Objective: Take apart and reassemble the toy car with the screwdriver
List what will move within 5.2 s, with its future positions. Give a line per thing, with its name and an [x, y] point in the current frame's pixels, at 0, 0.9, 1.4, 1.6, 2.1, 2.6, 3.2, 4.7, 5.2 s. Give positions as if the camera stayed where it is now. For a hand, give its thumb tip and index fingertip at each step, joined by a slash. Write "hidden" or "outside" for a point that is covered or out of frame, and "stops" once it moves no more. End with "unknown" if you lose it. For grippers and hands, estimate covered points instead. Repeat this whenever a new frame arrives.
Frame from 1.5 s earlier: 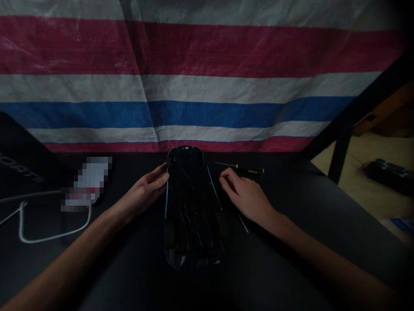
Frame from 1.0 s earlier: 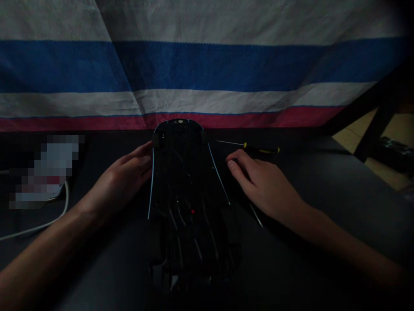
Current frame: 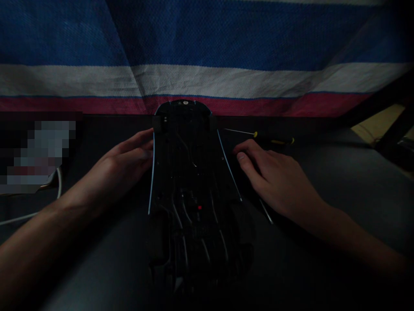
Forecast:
black-handled screwdriver: [259, 199] [259, 199] [259, 199] [259, 199] [259, 199] [259, 199] [259, 199] [259, 199] [290, 185]
left hand: [156, 153]/[164, 130] [155, 155]/[163, 130] [156, 156]/[165, 130] [156, 156]/[164, 130] [154, 158]/[163, 132] [154, 156]/[163, 131] [155, 157]/[164, 131] [152, 154]/[159, 131] [145, 150]/[154, 131]
right hand: [239, 158]/[235, 157] [238, 159]/[235, 158] [239, 159]/[235, 158] [239, 159]/[235, 158] [239, 161]/[236, 158] [239, 161]/[235, 158] [239, 161]/[235, 157] [229, 167]/[236, 162] [283, 154]/[277, 143]

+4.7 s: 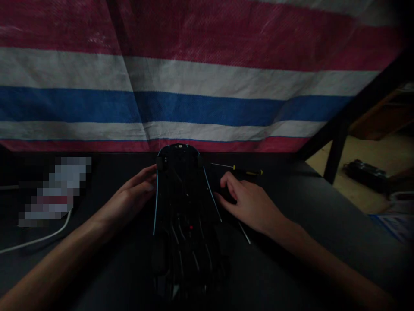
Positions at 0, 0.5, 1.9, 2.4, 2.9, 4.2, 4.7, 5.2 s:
black-handled screwdriver: [238, 222] [248, 207] [219, 158] [223, 165] stops
left hand: [158, 186]/[163, 167] [153, 183]/[159, 167] [153, 176]/[160, 164] stops
right hand: [217, 195]/[223, 191] [243, 187]/[240, 180] [208, 150]/[209, 154] [214, 166]/[209, 153] [214, 163]/[210, 156] [211, 162]/[212, 165] [214, 167]/[212, 165] [217, 167]/[212, 162]

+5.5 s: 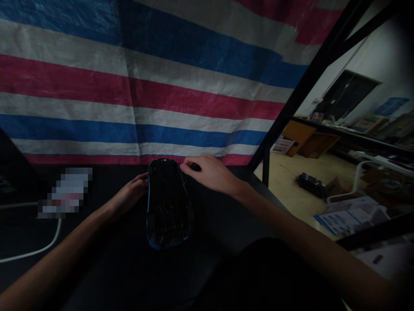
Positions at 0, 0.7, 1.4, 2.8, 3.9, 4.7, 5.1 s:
right hand: [184, 168]/[184, 172] [188, 170]/[187, 167] [192, 171]/[189, 173] [190, 165]/[189, 166] [183, 167]/[180, 164] [194, 174]/[182, 174] [185, 165]/[184, 163]

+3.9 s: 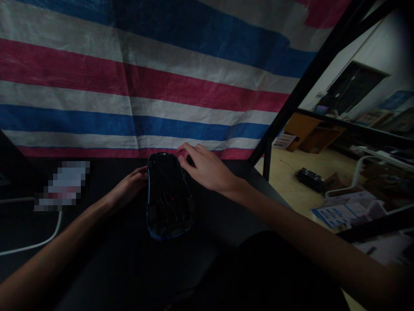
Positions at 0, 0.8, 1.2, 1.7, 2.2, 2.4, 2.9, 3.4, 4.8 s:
right hand: [182, 160]/[179, 157] [193, 167]/[181, 167] [184, 157]/[183, 155] [194, 164]/[183, 164] [184, 153]/[181, 152] [184, 151]/[180, 156] [189, 161]/[179, 157] [195, 163]/[182, 158] [189, 157]/[189, 155]

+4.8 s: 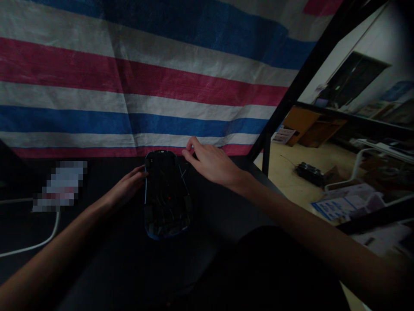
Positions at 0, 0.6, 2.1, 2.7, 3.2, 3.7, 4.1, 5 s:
black-handled screwdriver: [190, 160] [187, 157] [189, 157] [189, 157] [185, 158] [178, 155] [184, 154] [187, 155]
left hand: [149, 173]/[151, 165] [149, 173]/[152, 165] [148, 173]/[151, 166] [149, 173]/[150, 164] [147, 172]/[148, 163] [146, 175]/[145, 166] [149, 174]/[145, 167] [164, 173]/[162, 158]
right hand: [186, 155]/[186, 153] [190, 161]/[181, 158] [183, 156]/[185, 157] [183, 155]/[183, 160] [180, 157]/[179, 155] [177, 159]/[174, 158] [182, 157]/[180, 156] [186, 157]/[182, 153]

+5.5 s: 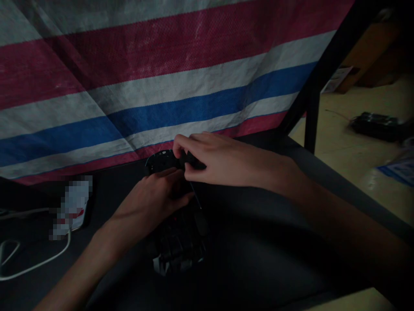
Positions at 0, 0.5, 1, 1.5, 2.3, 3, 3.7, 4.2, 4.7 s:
black-handled screwdriver: [190, 162] [185, 159] [186, 160] [186, 161] [184, 162] [181, 163] [186, 167] [201, 154] [211, 195]
left hand: [190, 196]/[187, 187] [191, 195]/[185, 193] [191, 195]/[186, 192] [188, 194]/[184, 192] [190, 194]/[184, 191] [190, 193]/[185, 190] [189, 192]/[181, 193] [191, 192]/[192, 185] [192, 192]/[190, 186]
right hand: [188, 168]/[179, 161] [183, 167]/[178, 166] [184, 167]/[177, 162] [184, 167]/[179, 164] [179, 166]/[176, 159] [197, 165]/[181, 173] [180, 169]/[173, 163] [191, 138]/[190, 136] [194, 180]/[191, 180]

